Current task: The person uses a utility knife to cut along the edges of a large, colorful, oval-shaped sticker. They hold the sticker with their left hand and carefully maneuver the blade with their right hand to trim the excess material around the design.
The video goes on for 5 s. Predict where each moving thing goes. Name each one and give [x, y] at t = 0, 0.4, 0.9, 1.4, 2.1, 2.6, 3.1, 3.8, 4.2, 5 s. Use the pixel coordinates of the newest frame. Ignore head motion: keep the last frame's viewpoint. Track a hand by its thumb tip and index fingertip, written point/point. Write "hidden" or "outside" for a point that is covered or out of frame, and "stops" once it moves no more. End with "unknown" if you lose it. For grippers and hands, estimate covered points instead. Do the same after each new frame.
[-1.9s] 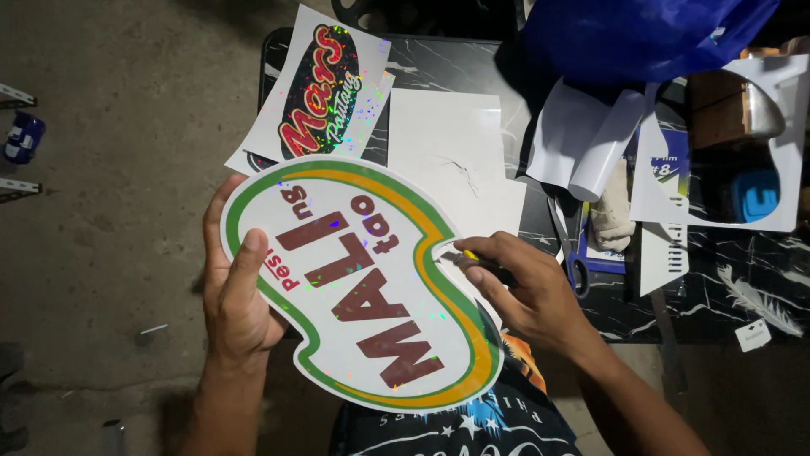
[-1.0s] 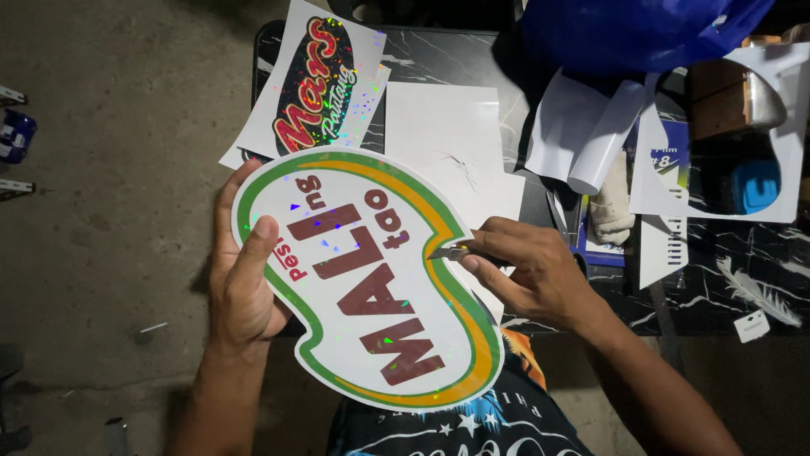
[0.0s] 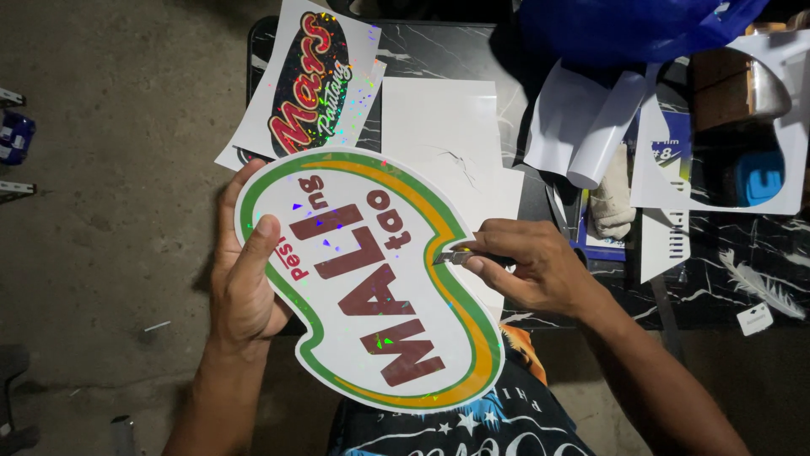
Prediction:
large green-bordered MALI sticker: [368, 279] [368, 279] [368, 280] [371, 283] [372, 283] [366, 279] [365, 276] [377, 264] [397, 292] [394, 295]
yellow and black utility knife: [472, 255] [475, 259] [471, 253] [474, 252] [477, 257] [487, 266] [476, 293] [495, 221] [479, 237] [476, 249]
left hand: [269, 219]/[257, 167] [269, 222]/[256, 167] [269, 222]/[255, 165] [273, 221]/[266, 168] [276, 221]/[269, 169] [269, 219]/[256, 164] [265, 218]/[251, 165] [276, 217]/[257, 170] [287, 229]/[276, 184] [285, 237]/[274, 184]
right hand: [470, 262]/[459, 255] [475, 264]/[458, 252] [468, 260]/[464, 256] [469, 263]/[479, 263] [474, 266]/[479, 267] [489, 277]/[466, 266] [449, 334]/[452, 268] [492, 227]/[480, 210] [477, 254]/[473, 230] [469, 260]/[470, 233]

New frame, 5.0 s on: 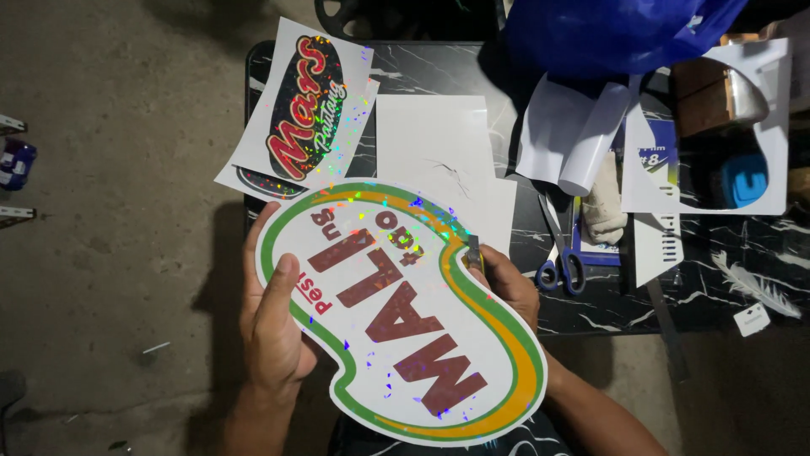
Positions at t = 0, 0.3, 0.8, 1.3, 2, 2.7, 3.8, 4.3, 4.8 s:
yellow and black utility knife: [476, 262] [476, 259] [475, 260] [475, 263] [478, 268] [486, 271] [498, 260] stops
right hand: [469, 273]/[469, 247] [468, 274]/[466, 244] [468, 275]/[463, 245] [464, 280]/[460, 253] [464, 286]/[462, 262] [483, 281]/[471, 269] [495, 272]/[482, 268] [487, 274]/[481, 272] [489, 275]/[493, 277]

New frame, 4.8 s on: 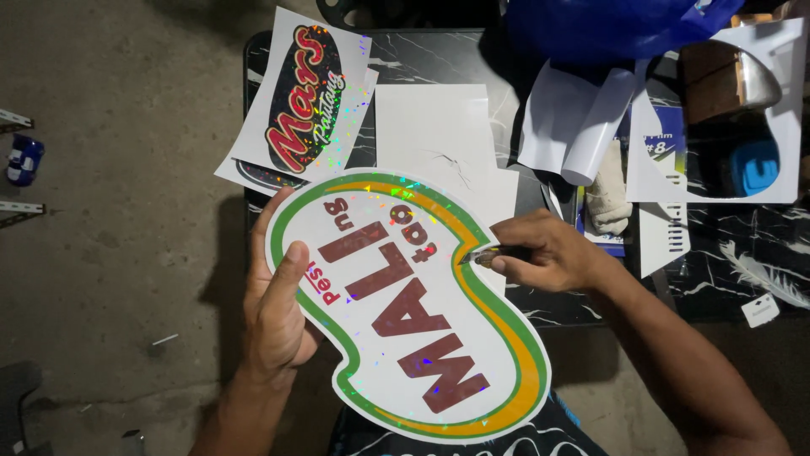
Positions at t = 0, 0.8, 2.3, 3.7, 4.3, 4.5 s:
left hand: [298, 244]/[289, 191] [296, 247]/[286, 192] [290, 246]/[276, 186] stops
right hand: [494, 264]/[497, 266] [500, 265]/[506, 267] [511, 274]/[503, 237] [498, 271]/[497, 229] stops

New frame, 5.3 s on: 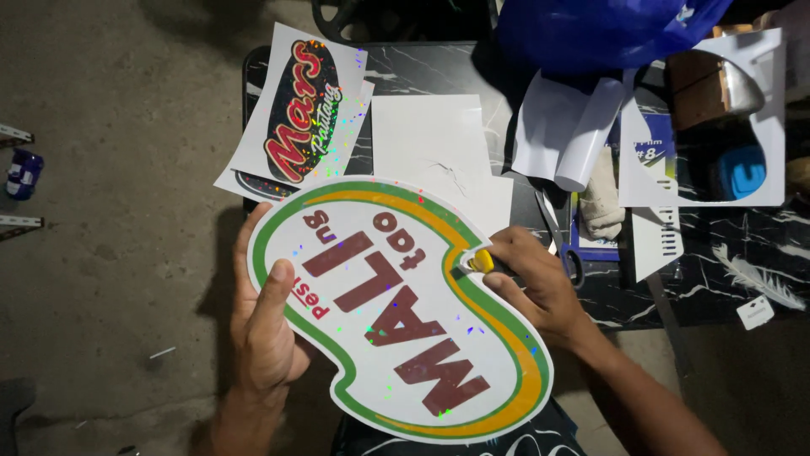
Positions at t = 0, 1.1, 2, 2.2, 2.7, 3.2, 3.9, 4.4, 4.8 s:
yellow and black utility knife: [485, 261] [511, 277] [552, 226] [526, 288] [493, 302] [572, 224] [519, 268] [499, 268] [492, 264]
left hand: [285, 262]/[270, 207] [281, 264]/[263, 208] [277, 269]/[258, 214] [275, 268]/[257, 212] [276, 267]/[258, 209] [268, 276]/[245, 216] [274, 281]/[250, 219] [272, 270]/[257, 213] [272, 266]/[259, 209]
right hand: [490, 275]/[477, 248] [473, 289]/[477, 262] [528, 238]/[537, 234] [500, 280]/[494, 249] [476, 282]/[475, 262] [540, 223]/[541, 212] [481, 296]/[479, 290] [509, 286]/[495, 264] [492, 277]/[485, 254]

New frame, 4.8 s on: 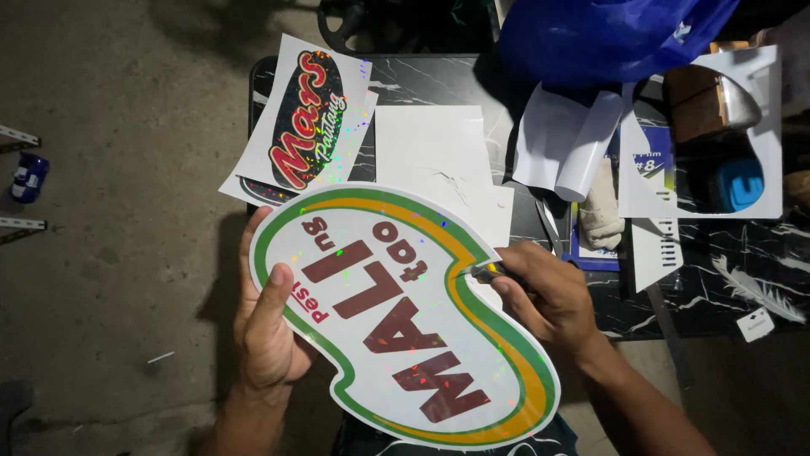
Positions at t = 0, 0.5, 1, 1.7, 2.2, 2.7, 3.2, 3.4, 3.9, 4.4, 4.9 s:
large green-bordered MALI sticker: [401, 315] [401, 317] [405, 315] [387, 294] [386, 288] [400, 288] [428, 262] [439, 290] [431, 308] [427, 308] [419, 310]
yellow and black utility knife: [496, 269] [493, 273] [496, 272] [502, 256] [498, 237] [571, 220] [584, 220] [583, 220] [569, 236] [567, 227] [555, 223]
left hand: [282, 267]/[270, 211] [284, 263]/[274, 210] [290, 266]/[274, 207] [288, 272]/[263, 212] [310, 288]/[275, 232] [282, 267]/[259, 218] [299, 280]/[279, 249] [322, 262]/[305, 228] [392, 268]/[370, 259] [386, 266]/[373, 248] [376, 248]/[368, 248]
right hand: [497, 282]/[490, 259] [497, 281]/[485, 269] [502, 279]/[492, 269] [489, 274]/[479, 246] [483, 250]/[490, 240] [554, 226]/[537, 219] [549, 233]/[544, 222] [549, 239]/[544, 226] [531, 259]/[528, 245] [530, 252]/[529, 241] [518, 249]/[516, 239]

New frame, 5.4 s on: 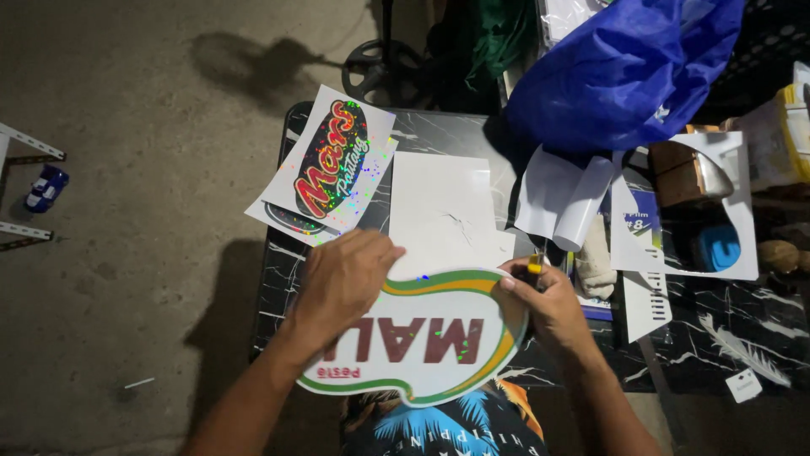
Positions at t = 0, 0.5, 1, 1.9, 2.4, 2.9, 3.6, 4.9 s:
large green-bordered MALI sticker: [410, 332] [394, 345] stops
yellow and black utility knife: [535, 267] [515, 268] [487, 277] [483, 277] [487, 280] stops
left hand: [405, 258]/[390, 265] [421, 294]/[421, 288] [425, 297]/[425, 292] [423, 296]/[424, 291] stops
right hand: [505, 282]/[500, 277] [530, 279]/[511, 271] [483, 270]/[475, 275] [471, 265]/[489, 279] [480, 265]/[495, 280] stops

